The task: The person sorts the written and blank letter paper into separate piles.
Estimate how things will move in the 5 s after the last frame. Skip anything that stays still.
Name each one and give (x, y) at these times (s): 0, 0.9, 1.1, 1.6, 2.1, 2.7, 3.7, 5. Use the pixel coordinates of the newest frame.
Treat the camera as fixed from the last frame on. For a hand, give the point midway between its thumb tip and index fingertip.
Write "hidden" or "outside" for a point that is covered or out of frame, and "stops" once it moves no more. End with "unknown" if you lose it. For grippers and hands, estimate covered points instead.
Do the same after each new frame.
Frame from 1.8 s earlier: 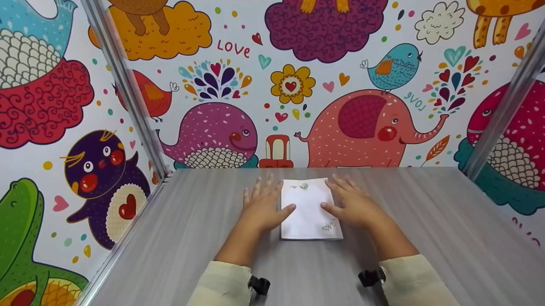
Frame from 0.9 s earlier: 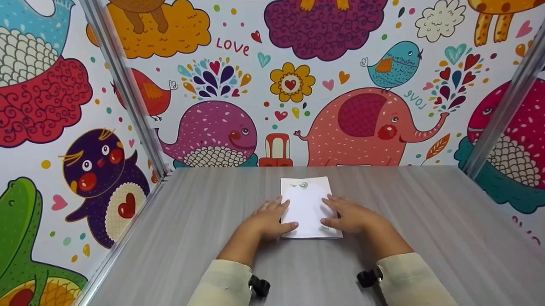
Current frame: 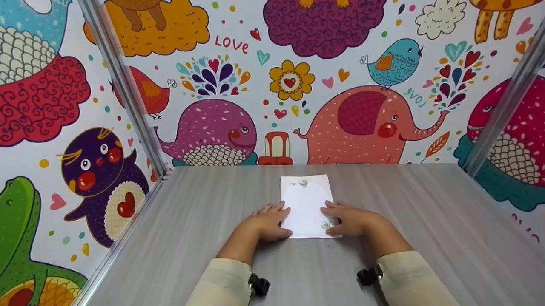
blank white floral letter sheet: (308, 206) (308, 204) (308, 204) (308, 202) (308, 203) (308, 198) (328, 184) (375, 206)
left hand: (291, 224) (291, 222) (291, 223) (288, 212) (283, 212) (281, 207) (300, 196) (349, 216)
right hand: (323, 224) (323, 220) (324, 220) (323, 209) (331, 206) (334, 199) (355, 186) (402, 207)

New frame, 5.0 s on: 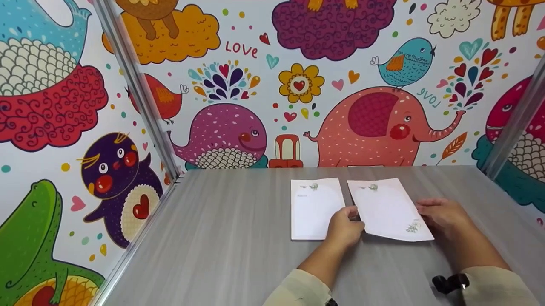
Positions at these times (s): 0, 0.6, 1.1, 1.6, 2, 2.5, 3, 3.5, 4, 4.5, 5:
left hand: (361, 220) (363, 224) (349, 211) (308, 197) (292, 195) (304, 211) (308, 224) (308, 226) (307, 225) (304, 220) (291, 208)
right hand: (417, 210) (421, 210) (396, 196) (355, 194) (342, 195) (331, 212) (329, 225) (331, 228) (331, 226) (335, 216) (342, 209)

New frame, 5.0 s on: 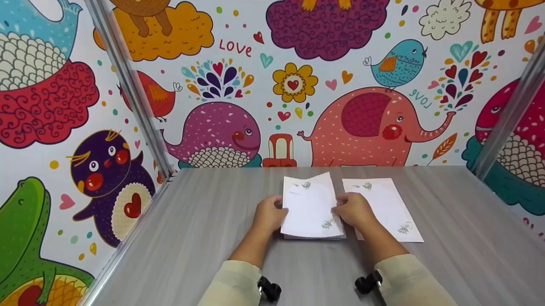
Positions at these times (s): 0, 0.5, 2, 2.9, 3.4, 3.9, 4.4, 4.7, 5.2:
written white floral letter sheet: (310, 206) (296, 197) (238, 211) stops
left hand: (284, 207) (268, 200) (208, 216) (254, 199) (282, 198) (288, 201) (296, 208) (302, 221) unknown
right hand: (334, 208) (322, 201) (262, 215) (304, 196) (333, 192) (335, 197) (328, 206) (323, 221) (323, 227)

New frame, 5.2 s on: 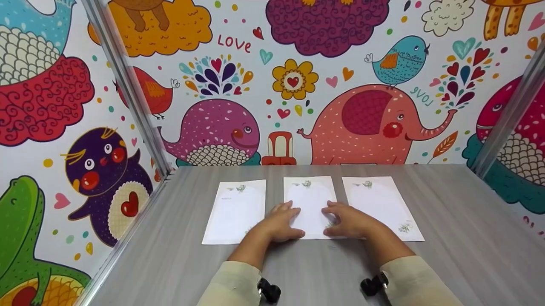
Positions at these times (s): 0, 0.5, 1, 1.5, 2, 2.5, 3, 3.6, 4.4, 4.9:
blank white floral letter sheet: (312, 207) (312, 206) (312, 207) (313, 209) (312, 209) (316, 204) (345, 199) (375, 204) (382, 208) (382, 208)
right hand: (323, 226) (324, 224) (325, 223) (330, 211) (337, 208) (341, 202) (372, 197) (402, 200) (414, 202) (397, 193)

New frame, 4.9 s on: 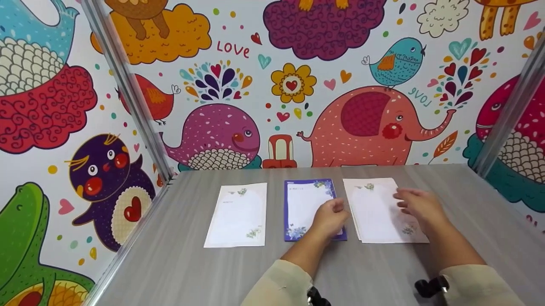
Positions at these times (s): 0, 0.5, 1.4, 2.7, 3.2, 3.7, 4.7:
left hand: (346, 210) (301, 197) (287, 204) (302, 223) (302, 221) (301, 220) (287, 211)
right hand: (397, 193) (350, 189) (333, 202) (327, 227) (327, 223) (327, 222) (339, 208)

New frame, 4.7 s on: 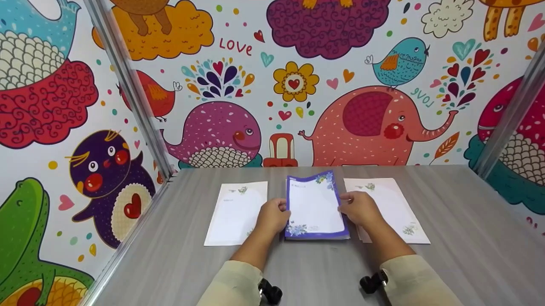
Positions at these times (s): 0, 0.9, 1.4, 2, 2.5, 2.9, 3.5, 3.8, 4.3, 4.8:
purple-bordered written letter sheet: (314, 205) (277, 200) (248, 207) (240, 213) stops
left hand: (287, 210) (248, 206) (221, 211) (211, 215) (237, 204) (267, 201) (294, 198) (292, 203) (303, 218) (306, 227)
right hand: (340, 207) (304, 205) (275, 208) (268, 214) (283, 206) (317, 201) (338, 200) (336, 204) (326, 221) (327, 230)

